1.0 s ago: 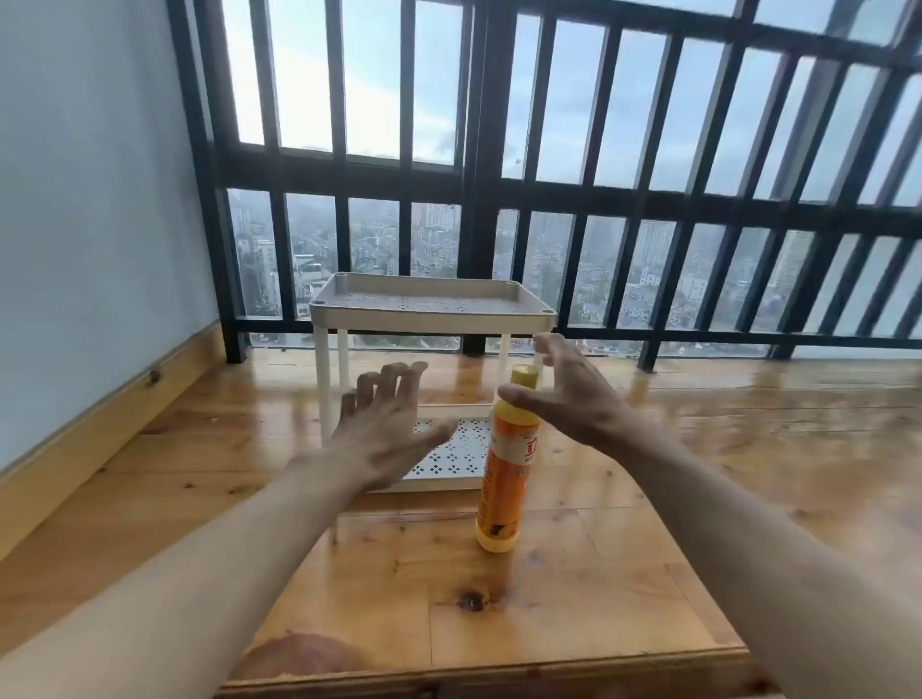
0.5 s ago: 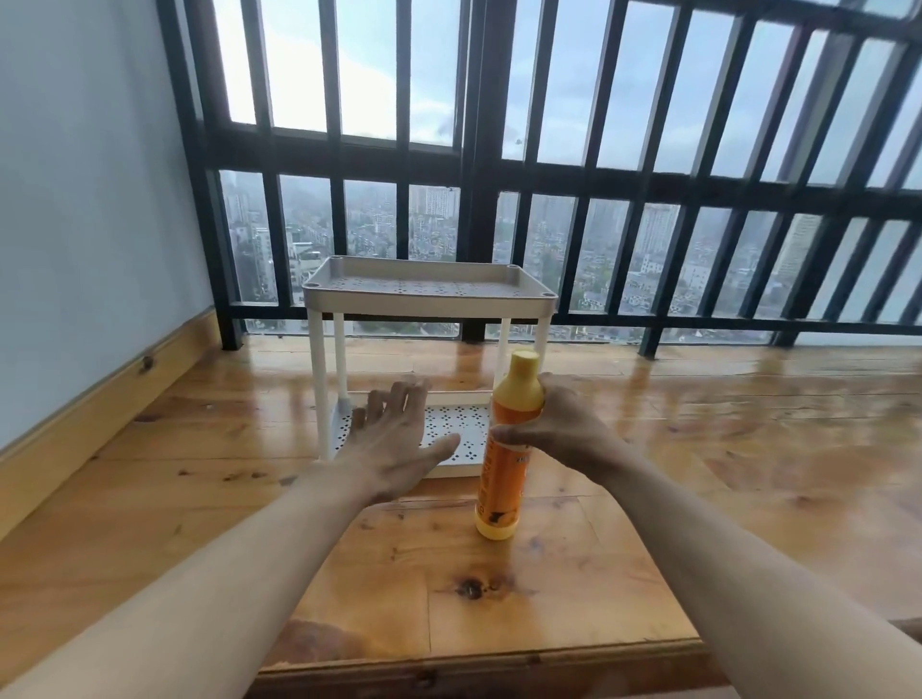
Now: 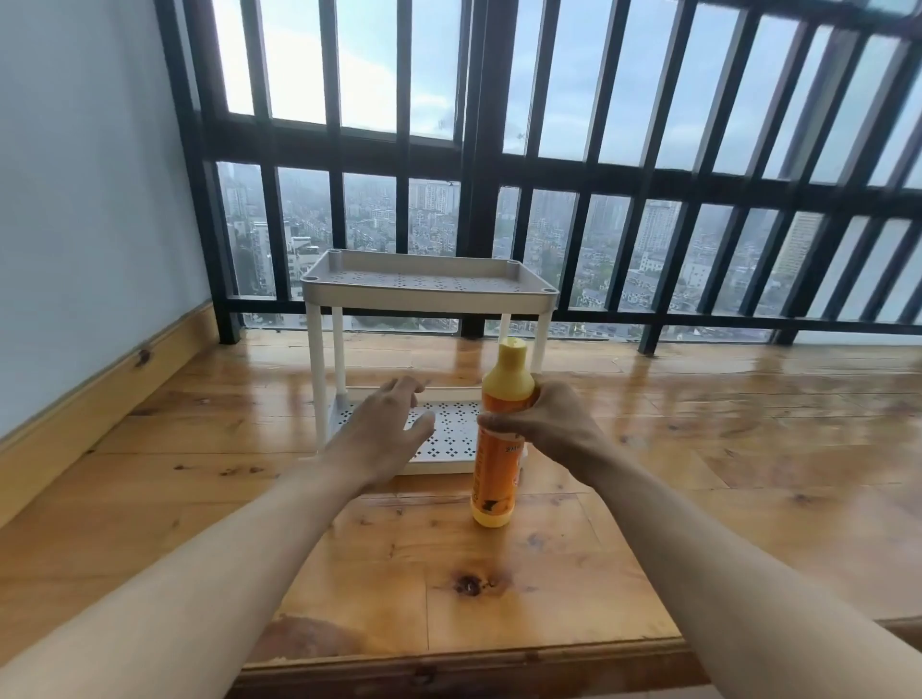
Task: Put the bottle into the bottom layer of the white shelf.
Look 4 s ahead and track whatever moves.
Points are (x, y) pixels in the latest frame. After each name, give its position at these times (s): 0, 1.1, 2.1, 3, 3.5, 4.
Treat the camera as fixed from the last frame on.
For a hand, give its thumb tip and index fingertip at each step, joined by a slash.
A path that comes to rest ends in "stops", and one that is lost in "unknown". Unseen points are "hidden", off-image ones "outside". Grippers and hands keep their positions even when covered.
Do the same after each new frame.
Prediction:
orange bottle with yellow cap: (501, 437) (370, 386) (345, 385) stops
left hand: (435, 408)/(427, 384) (314, 362)/(317, 360) stops
right hand: (476, 419)/(490, 402) (359, 381)/(385, 349) (328, 377)/(362, 343) (328, 396)/(365, 353) (336, 400)/(363, 363) (345, 408)/(373, 359)

